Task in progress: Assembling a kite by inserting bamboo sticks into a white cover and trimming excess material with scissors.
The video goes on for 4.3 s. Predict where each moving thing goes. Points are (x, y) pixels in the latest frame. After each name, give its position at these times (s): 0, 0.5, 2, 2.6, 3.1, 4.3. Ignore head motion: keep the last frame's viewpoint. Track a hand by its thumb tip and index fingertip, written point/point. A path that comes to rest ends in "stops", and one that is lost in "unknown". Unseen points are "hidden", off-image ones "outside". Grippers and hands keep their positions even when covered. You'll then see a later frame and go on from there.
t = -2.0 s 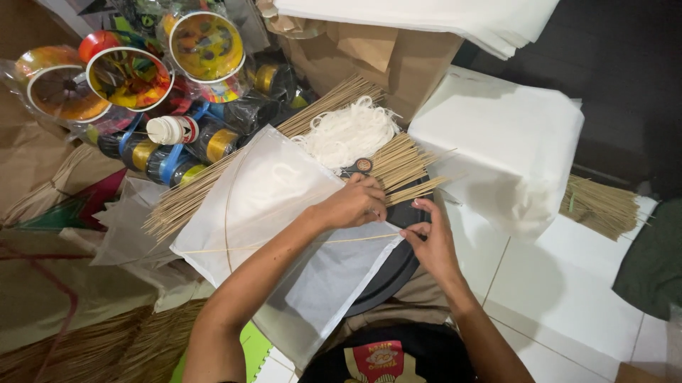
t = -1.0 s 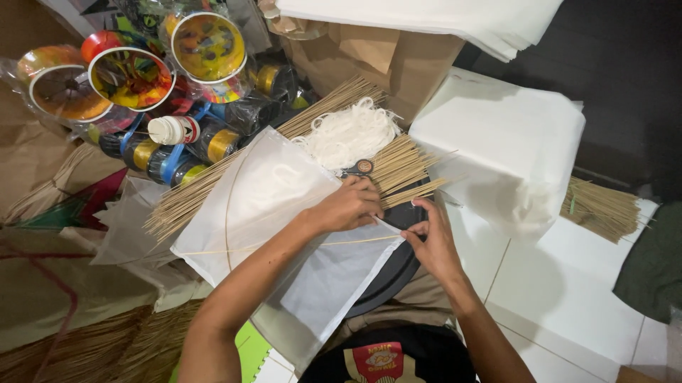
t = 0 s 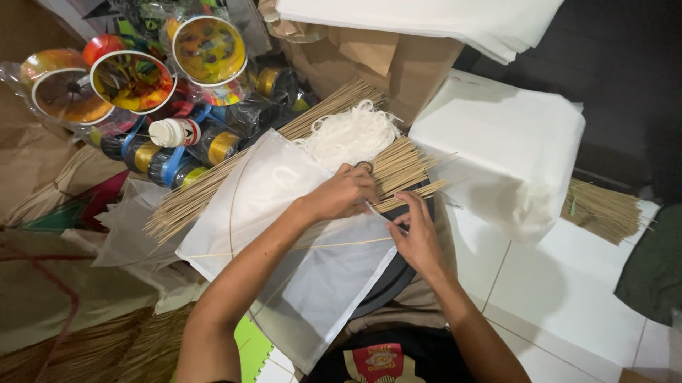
right hand: (390, 226)/(396, 196) (388, 220)/(391, 189) (386, 216)/(389, 191) (378, 223)/(382, 198) (387, 219)/(393, 192) (400, 229)/(405, 197)

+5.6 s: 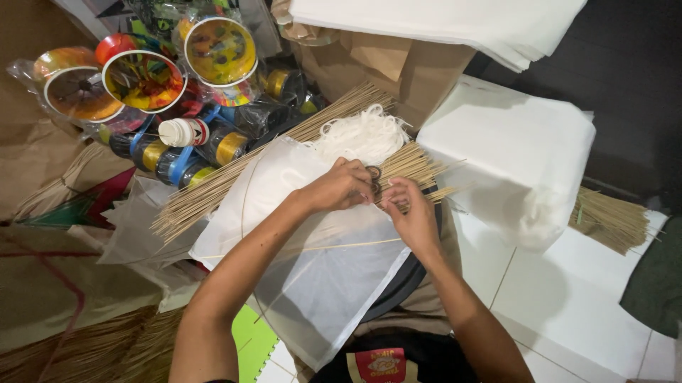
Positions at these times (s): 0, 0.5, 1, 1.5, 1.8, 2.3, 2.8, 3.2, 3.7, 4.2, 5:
white translucent kite with bamboo frame: (300, 250) (301, 251) (303, 251) (302, 252) (304, 249) (307, 250) (313, 248) stops
left hand: (365, 203)/(369, 204) (366, 203)/(369, 201) (358, 199)/(362, 196) (355, 195)/(358, 196) (358, 195)/(358, 196) (352, 196)/(360, 187) (343, 183)/(346, 177) (340, 180)/(343, 168) (329, 142)/(330, 138) (344, 103)/(339, 114) (306, 112)/(307, 112)

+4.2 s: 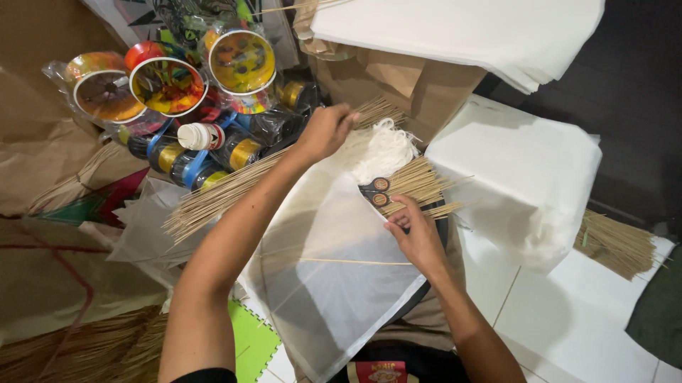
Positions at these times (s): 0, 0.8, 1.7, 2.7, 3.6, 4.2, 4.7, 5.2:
white translucent kite with bamboo frame: (326, 260) (321, 259) (312, 264) stops
left hand: (356, 118)/(350, 128) (317, 124)/(318, 124) (308, 172)/(312, 162) (287, 162)/(292, 153) (287, 156)/(290, 145) (283, 155)/(286, 140) (281, 152)/(285, 136) (293, 139)/(287, 146)
right hand: (387, 228)/(393, 199) (381, 225)/(386, 196) (369, 225)/(371, 194) stops

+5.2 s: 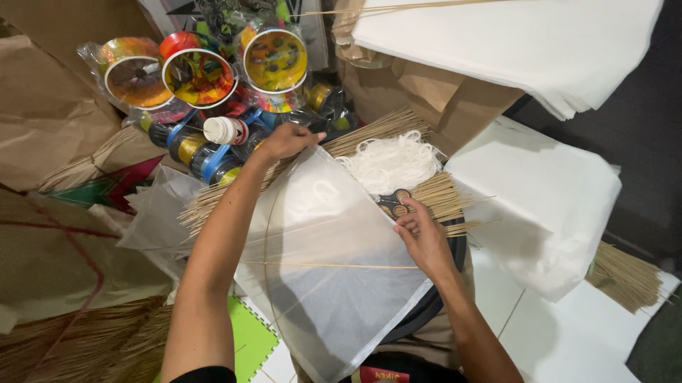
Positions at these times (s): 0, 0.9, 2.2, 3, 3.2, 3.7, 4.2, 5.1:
left hand: (323, 139)/(315, 145) (314, 151)/(318, 143) (362, 203)/(376, 178) (370, 206)/(377, 203) (371, 204)/(378, 202) (368, 203)/(372, 204) (363, 195)/(362, 195) (365, 199)/(359, 195)
right hand: (398, 231)/(403, 202) (398, 231)/(403, 201) (397, 231)/(401, 202) (399, 230)/(404, 201) (398, 230)/(403, 201) (399, 231)/(404, 202) (399, 231)/(405, 201) (375, 208)/(379, 178)

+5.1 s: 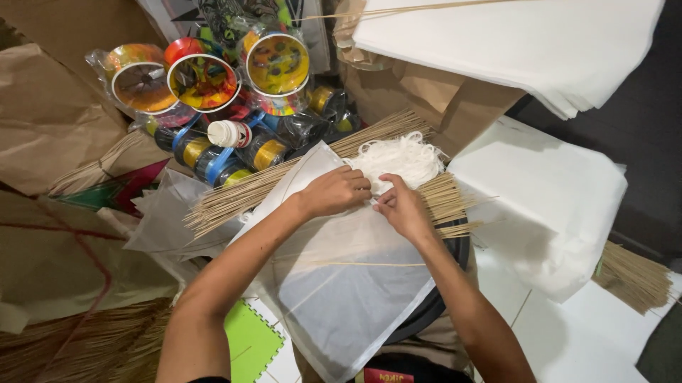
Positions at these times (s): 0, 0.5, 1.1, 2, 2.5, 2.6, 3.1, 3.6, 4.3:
left hand: (368, 201)/(362, 197) (362, 193)/(365, 189) (355, 182)/(358, 178) (355, 185)/(350, 179) (353, 178)/(353, 177) (349, 177)/(349, 174) (331, 167)/(333, 161) (322, 158)/(328, 153) (321, 150)/(326, 137)
right hand: (378, 211)/(382, 181) (380, 210)/(385, 179) (365, 196)/(373, 170) stops

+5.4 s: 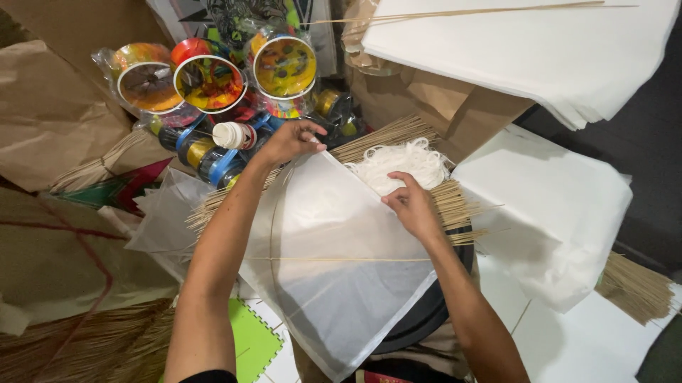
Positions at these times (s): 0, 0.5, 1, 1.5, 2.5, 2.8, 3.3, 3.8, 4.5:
left hand: (321, 150)/(324, 132) (313, 146)/(313, 129) (308, 146)/(307, 129) (303, 147)/(300, 132) (385, 196)/(383, 194) (386, 194)/(384, 192) (374, 191)/(375, 187) (360, 186)/(362, 181) (335, 174)/(337, 171)
right hand: (386, 202)/(390, 178) (395, 205)/(395, 181) (403, 218)/(403, 190) (421, 219)/(419, 188) (432, 218)/(429, 184) (434, 220)/(433, 186) stops

